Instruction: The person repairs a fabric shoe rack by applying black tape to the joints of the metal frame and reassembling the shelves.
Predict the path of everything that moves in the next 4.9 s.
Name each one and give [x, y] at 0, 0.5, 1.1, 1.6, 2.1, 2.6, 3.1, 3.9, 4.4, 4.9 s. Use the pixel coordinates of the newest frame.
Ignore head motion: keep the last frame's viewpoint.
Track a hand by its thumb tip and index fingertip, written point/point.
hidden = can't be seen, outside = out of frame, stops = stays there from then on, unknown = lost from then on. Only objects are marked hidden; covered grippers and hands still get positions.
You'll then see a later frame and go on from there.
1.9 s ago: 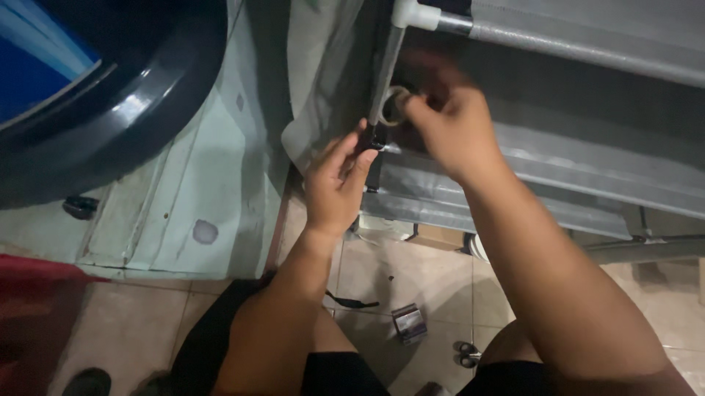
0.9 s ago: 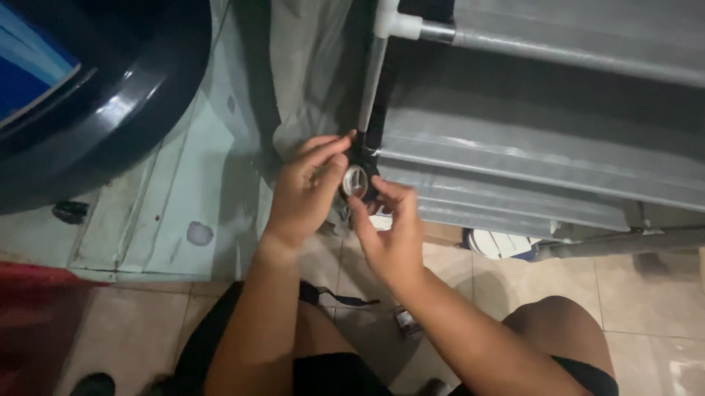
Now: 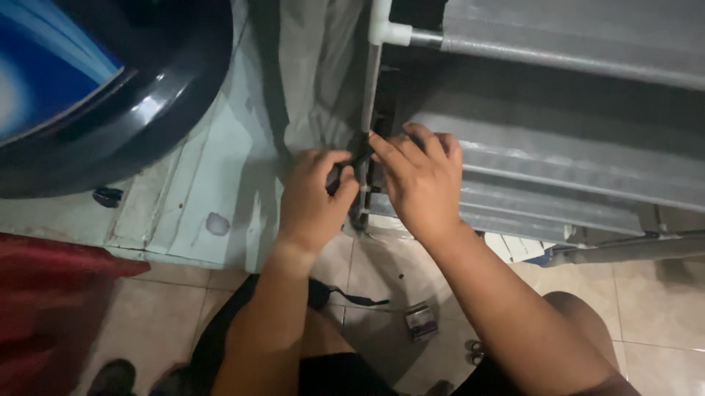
black tape roll: [338, 177] [340, 175] [351, 173] [349, 177] [349, 164] [343, 171] [342, 172] [325, 179] [327, 176] [327, 182]
black-handled scissors: [475, 351] [475, 351] [475, 351] [475, 351] [475, 351] [478, 343] [427, 265] [371, 198] [378, 195] [376, 201]
left hand: [349, 174]/[344, 156] [354, 166]/[353, 148] [365, 166]/[360, 152] [364, 172]/[359, 156] [370, 155]/[362, 151] [359, 162]/[355, 159] [359, 178]/[349, 148] [346, 182]/[340, 150] [347, 179]/[346, 152] [346, 185]/[348, 158]
right hand: [377, 159]/[372, 133] [371, 155]/[374, 128] [371, 168]/[379, 149] [392, 164]/[394, 144] [452, 325]/[458, 332] [455, 345]/[461, 352] [423, 276]/[423, 263] [373, 219]/[373, 206] [377, 210]/[382, 206] [375, 216]/[378, 212]

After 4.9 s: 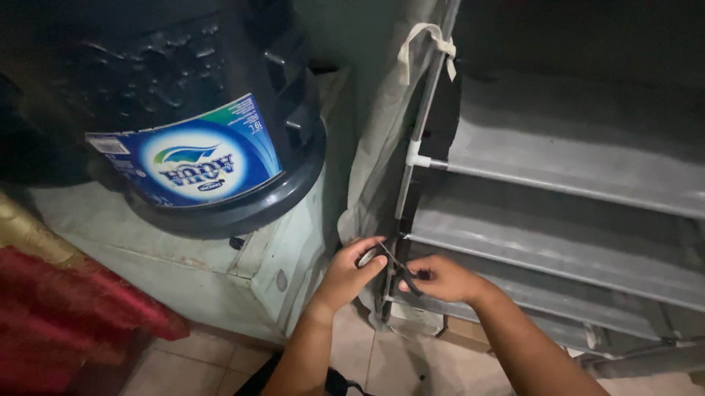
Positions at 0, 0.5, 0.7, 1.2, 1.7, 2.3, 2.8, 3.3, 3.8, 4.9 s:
black tape roll: [369, 256] [367, 245] [373, 241] [375, 237] [378, 247] [397, 245] [403, 257] [383, 291] [389, 284] hidden
black-handled scissors: [404, 272] [455, 283] [475, 242] [473, 238] [474, 239] [496, 244] [503, 246] [474, 342] [475, 395] hidden
left hand: [383, 259]/[385, 241] [388, 244]/[385, 231] [397, 234]/[393, 229] [392, 231]/[390, 227] [392, 235]/[390, 230] [416, 244]/[395, 221] [422, 260]/[395, 234] [397, 286]/[386, 284] [400, 278]/[400, 273] [386, 299]/[385, 297]
right hand: [403, 289]/[405, 288] [447, 296]/[446, 288] [475, 254]/[484, 243] [472, 259]/[466, 245] [468, 262]/[482, 261] [482, 268]/[494, 262] [488, 267]/[501, 264] [466, 351]/[477, 336] outside [422, 307]/[415, 273]

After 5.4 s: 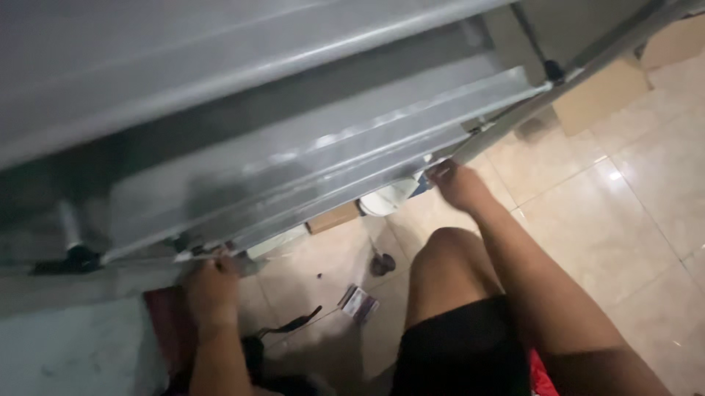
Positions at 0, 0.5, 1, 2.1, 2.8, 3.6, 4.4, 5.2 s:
black tape roll: hidden hidden hidden hidden hidden [169, 282] hidden [65, 290]
left hand: [223, 251]/[220, 265] [214, 264]/[210, 265] [213, 260]/[208, 275] [339, 248]/[331, 242] [211, 249]/[139, 262] [182, 261]/[176, 253] [186, 261]/[185, 254] [58, 268]/[65, 248]
right hand: [431, 174]/[438, 169] [465, 150]/[463, 146] [465, 154]/[470, 159] [497, 110]/[489, 126] [489, 110]/[481, 118] [513, 108]/[497, 110] [357, 171]/[363, 127] [284, 225]/[264, 187]

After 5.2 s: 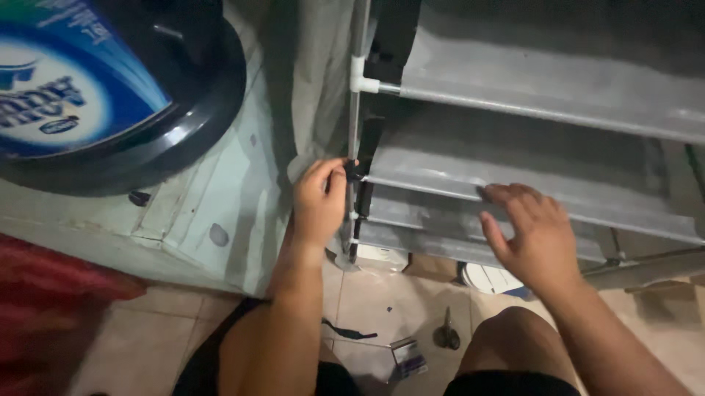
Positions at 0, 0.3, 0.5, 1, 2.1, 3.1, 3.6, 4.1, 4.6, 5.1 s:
left hand: [338, 169]/[347, 162] [334, 118]/[338, 107] [352, 111]/[347, 93] [359, 88]/[345, 68] [369, 84]/[362, 72] [365, 84]/[364, 85] [363, 58]/[366, 56] [350, 70]/[360, 64] [356, 73]/[359, 69] [357, 86]/[362, 74]
right hand: [484, 215]/[492, 185] [452, 134]/[460, 104] [394, 101]/[404, 73] [379, 81]/[389, 62] [384, 85]/[391, 70] [386, 89]/[393, 76] [374, 80]/[378, 70] [380, 86]/[385, 78] stops

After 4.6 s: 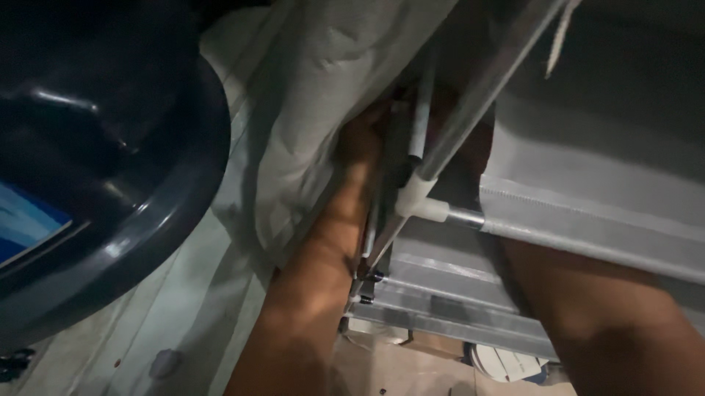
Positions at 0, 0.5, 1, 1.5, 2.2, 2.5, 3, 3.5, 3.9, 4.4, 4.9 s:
black tape roll: hidden hidden hidden hidden hidden hidden [366, 320] [371, 298] [381, 298] [252, 317] [310, 342]
left hand: [382, 107]/[385, 100] [376, 119]/[384, 104] [377, 147]/[379, 139] [351, 150]/[355, 140] [351, 124]/[339, 121] [336, 170]/[323, 170] [393, 304]/[339, 270] [393, 280]/[382, 266] [409, 276]/[393, 256] [286, 297]/[199, 281] [335, 320]/[317, 323]
right hand: [421, 131]/[426, 122] [421, 130]/[425, 123] [422, 126]/[423, 121] outside/[505, 385] outside outside [673, 383]/outside [636, 353]/outside [564, 367]/[633, 334] outside/[674, 384] [521, 364]/[565, 315]

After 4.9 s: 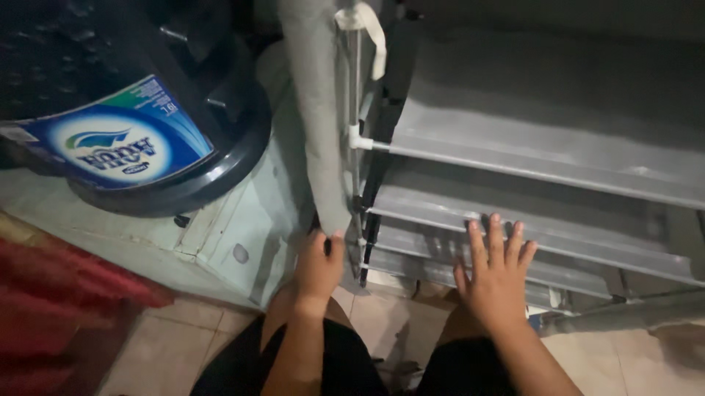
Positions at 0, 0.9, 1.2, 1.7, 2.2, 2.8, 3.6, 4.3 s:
black tape roll: [327, 246] [348, 239] [357, 243] [354, 224] [355, 225] [340, 226] [409, 263] hidden
left hand: [340, 233]/[332, 239] [364, 225]/[342, 207] [370, 236]/[365, 228] [372, 213]/[357, 196] [373, 214]/[355, 197] [354, 212]/[346, 205] [419, 248]/[423, 222] [409, 317]/[409, 272]
right hand: [458, 264]/[473, 224] [427, 289]/[429, 270] [453, 271]/[453, 262] [462, 273]/[473, 244] [443, 263]/[469, 222] [535, 271]/[560, 246] [669, 291]/[674, 292] outside

